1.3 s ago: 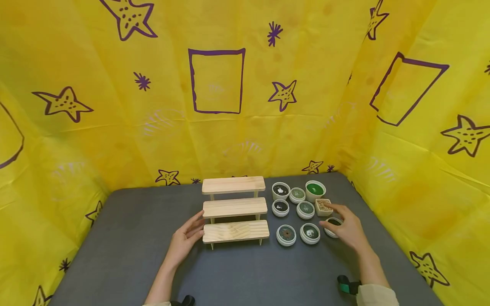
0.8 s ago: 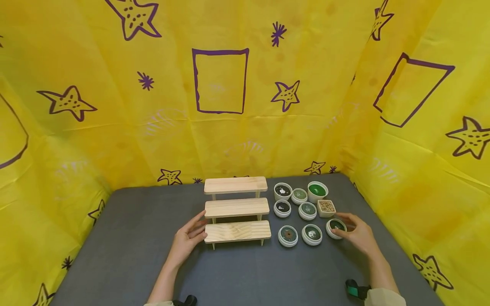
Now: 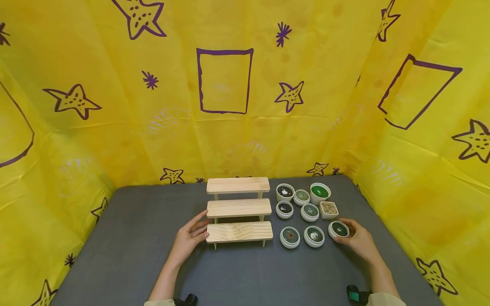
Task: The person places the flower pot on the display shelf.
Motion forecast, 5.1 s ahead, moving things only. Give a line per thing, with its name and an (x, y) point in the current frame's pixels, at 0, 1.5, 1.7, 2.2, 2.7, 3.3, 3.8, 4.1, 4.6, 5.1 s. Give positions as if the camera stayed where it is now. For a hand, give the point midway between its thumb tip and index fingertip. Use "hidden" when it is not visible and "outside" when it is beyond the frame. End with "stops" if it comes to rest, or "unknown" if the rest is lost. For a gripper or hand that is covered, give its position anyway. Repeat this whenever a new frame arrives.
round white pot with dark green top: (338, 230) (313, 194) (303, 188) (282, 179) (263, 171) (241, 172) (223, 175) (219, 176) stops
right hand: (335, 231) (309, 193) (300, 187) (278, 178) (259, 173) (236, 173) (217, 176) (213, 176) stops

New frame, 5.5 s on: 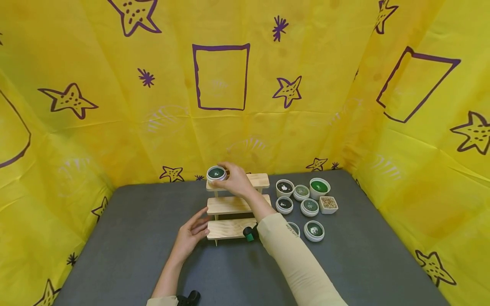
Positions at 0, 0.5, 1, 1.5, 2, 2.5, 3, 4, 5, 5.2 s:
right hand: (211, 174) (217, 172) (239, 172) (266, 186) (287, 196) (301, 206) (308, 217) (311, 229) stops

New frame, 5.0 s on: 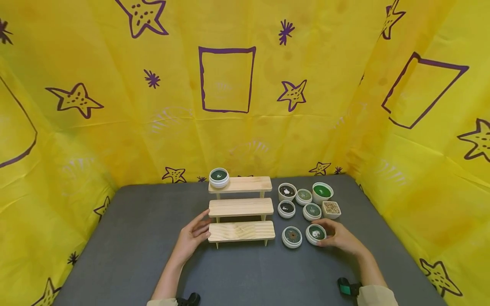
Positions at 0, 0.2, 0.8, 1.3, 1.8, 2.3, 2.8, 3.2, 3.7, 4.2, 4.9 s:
round white pot with green and white top: (316, 234) (315, 232) (310, 219) (296, 203) (279, 191) (265, 186) (251, 183) (247, 179) (244, 177) stops
right hand: (313, 235) (313, 233) (307, 219) (292, 204) (275, 192) (260, 186) (246, 182) (243, 178) (240, 176) stops

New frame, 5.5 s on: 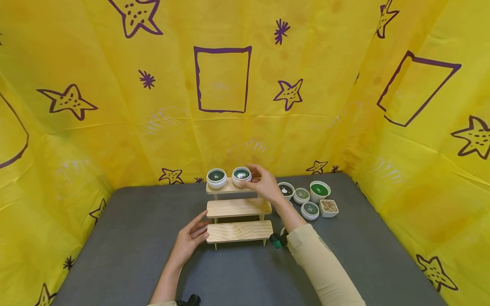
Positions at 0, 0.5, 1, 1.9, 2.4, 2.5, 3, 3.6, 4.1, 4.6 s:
right hand: (240, 174) (252, 174) (268, 178) (287, 202) (291, 219) (291, 222) (291, 231) (289, 236) (288, 237) (289, 233)

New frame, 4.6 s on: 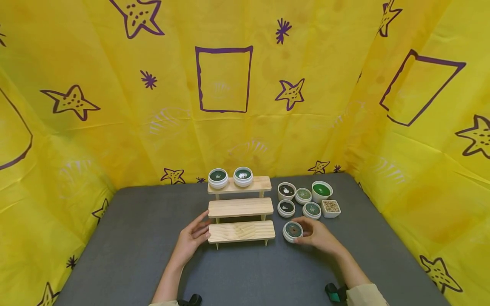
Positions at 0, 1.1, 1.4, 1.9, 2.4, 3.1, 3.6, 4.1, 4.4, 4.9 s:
round white pot with gray top and red center: (293, 231) (291, 198) (287, 191) (283, 182) (275, 176) (265, 175) stops
right hand: (290, 233) (289, 200) (284, 192) (280, 182) (274, 176) (263, 175) (262, 175) (262, 174) (264, 175) (271, 178)

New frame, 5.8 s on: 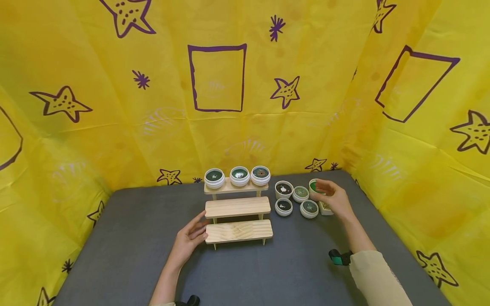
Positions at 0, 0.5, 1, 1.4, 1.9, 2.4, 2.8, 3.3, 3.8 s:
right hand: (313, 188) (330, 193) (334, 202) (332, 206) (329, 207) (329, 210) (332, 210) (336, 209) (331, 203)

